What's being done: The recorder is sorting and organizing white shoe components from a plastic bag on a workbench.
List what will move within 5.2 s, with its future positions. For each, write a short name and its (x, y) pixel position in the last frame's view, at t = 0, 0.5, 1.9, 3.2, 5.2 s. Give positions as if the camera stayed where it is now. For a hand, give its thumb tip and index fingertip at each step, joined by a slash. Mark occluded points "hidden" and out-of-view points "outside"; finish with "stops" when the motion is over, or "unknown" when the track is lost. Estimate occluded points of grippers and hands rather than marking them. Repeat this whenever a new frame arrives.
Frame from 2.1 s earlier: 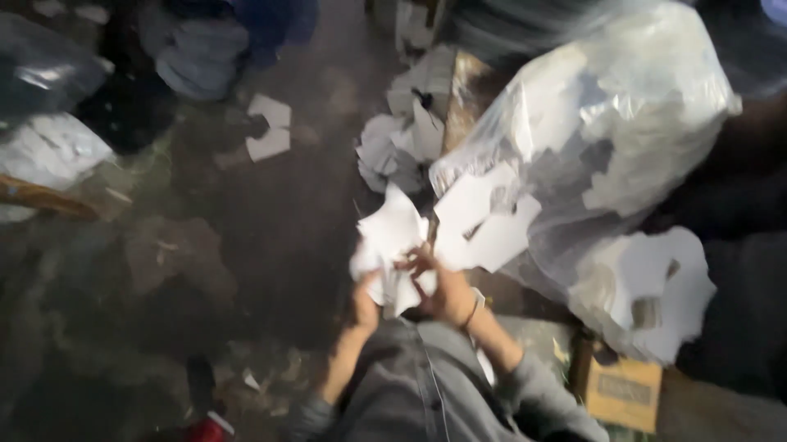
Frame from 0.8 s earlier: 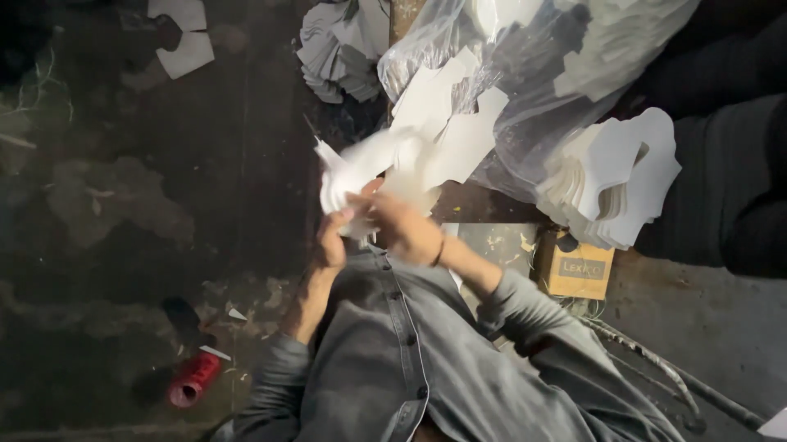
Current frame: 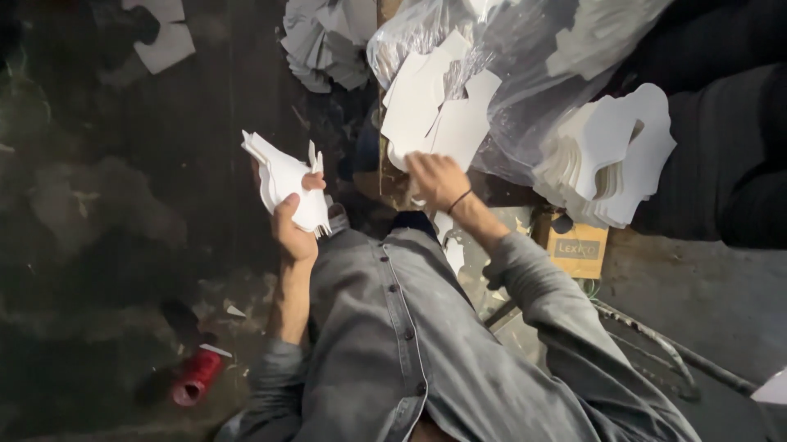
thick folded stack of white shoe cutouts: (289, 184) (336, 186) (293, 182) (316, 202) (262, 247)
thin bunch of white shoe cutouts: (438, 108) (438, 108) (434, 120) (319, 157) hidden
left hand: (292, 202)/(300, 172) (325, 199)/(331, 176) (287, 192)/(283, 173) (297, 209)/(311, 185) (258, 276)/(260, 259)
right hand: (422, 182)/(414, 157) (374, 207)/(365, 181) (453, 142)/(449, 130) (359, 206)/(354, 178) outside

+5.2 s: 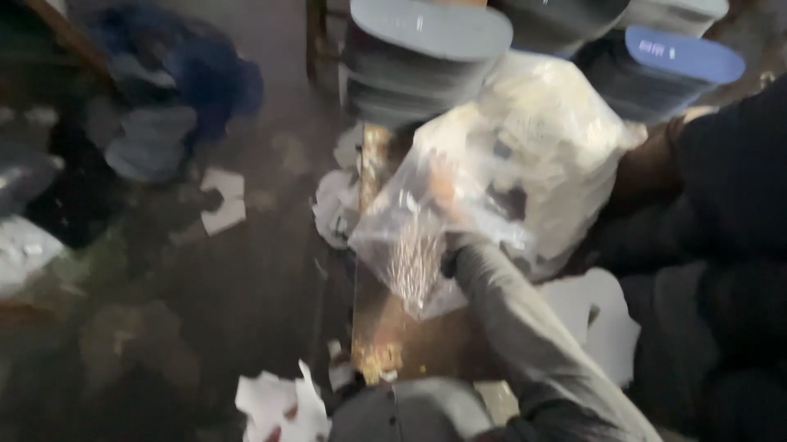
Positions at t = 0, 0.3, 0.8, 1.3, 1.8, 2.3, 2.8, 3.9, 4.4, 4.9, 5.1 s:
thick folded stack of white shoe cutouts: (280, 409) (277, 401) (276, 400) (263, 416) (290, 391) (315, 408) (319, 370) (298, 372) (307, 400) (319, 409) (318, 391)
loose bunch of white shoe cutouts: hidden (458, 236) outside (424, 419) (445, 361) (390, 391) stops
left hand: outside/(276, 422) (263, 418)/(278, 394) (265, 410)/(277, 387) (252, 429)/(266, 399) (286, 427)/(287, 402) outside/(302, 374) (303, 406)/(306, 366) (294, 402)/(278, 363) (309, 428)/(282, 365) (318, 424)/(297, 365) (319, 418)/(301, 370)
right hand: (429, 176)/(433, 149) (455, 278)/(448, 262) (511, 399)/(500, 360) unknown

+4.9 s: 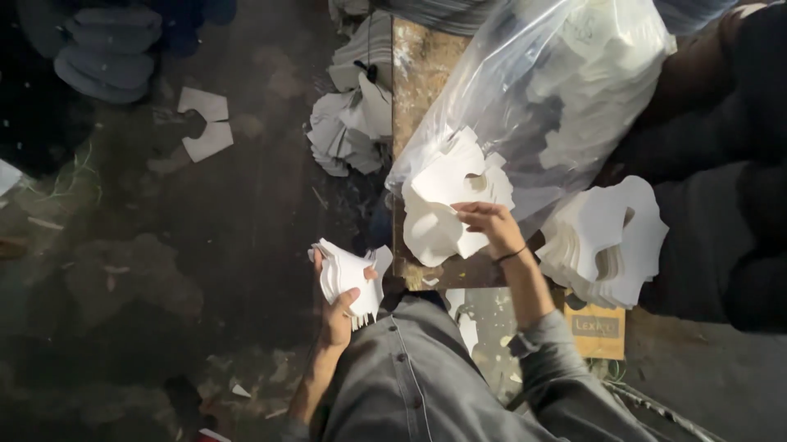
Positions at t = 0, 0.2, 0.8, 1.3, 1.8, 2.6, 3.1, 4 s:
thick folded stack of white shoe cutouts: (350, 280) (344, 270) (344, 272) (329, 282) (317, 268) (322, 287) (327, 283) (308, 280)
left hand: (353, 290)/(323, 245) (349, 291)/(324, 255) (342, 302)/(318, 252) (303, 307)/(289, 258) (318, 292)/(296, 247) (308, 298)/(293, 258) (319, 296)/(303, 253) (281, 289)/(276, 253)
right hand: (458, 215)/(451, 211) (479, 207)/(470, 205) (416, 266)/(412, 241) (445, 253)/(444, 220) (446, 243)/(443, 226) (402, 266)/(410, 236) (477, 229)/(473, 218) (461, 224)/(458, 200)

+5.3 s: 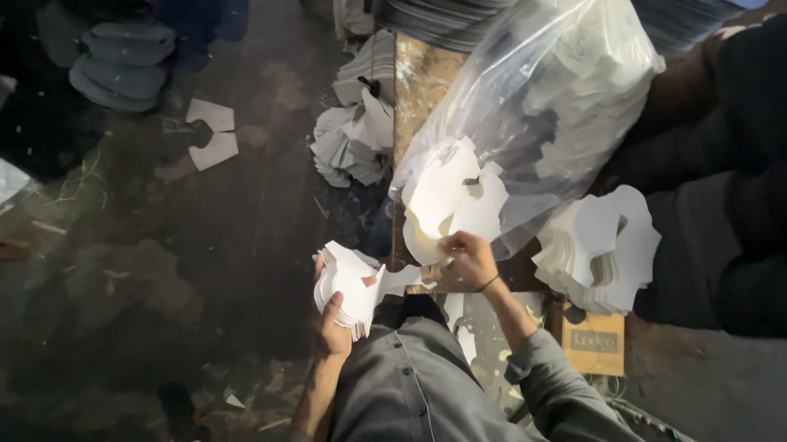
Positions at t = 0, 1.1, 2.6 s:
thick folded stack of white shoe cutouts: (348, 289) (339, 287) (330, 282)
left hand: (335, 295)/(325, 257) (333, 296)/(315, 262) (322, 299)/(301, 256)
right hand: (460, 241)/(457, 237) (507, 226)/(497, 212) (490, 234)/(482, 231)

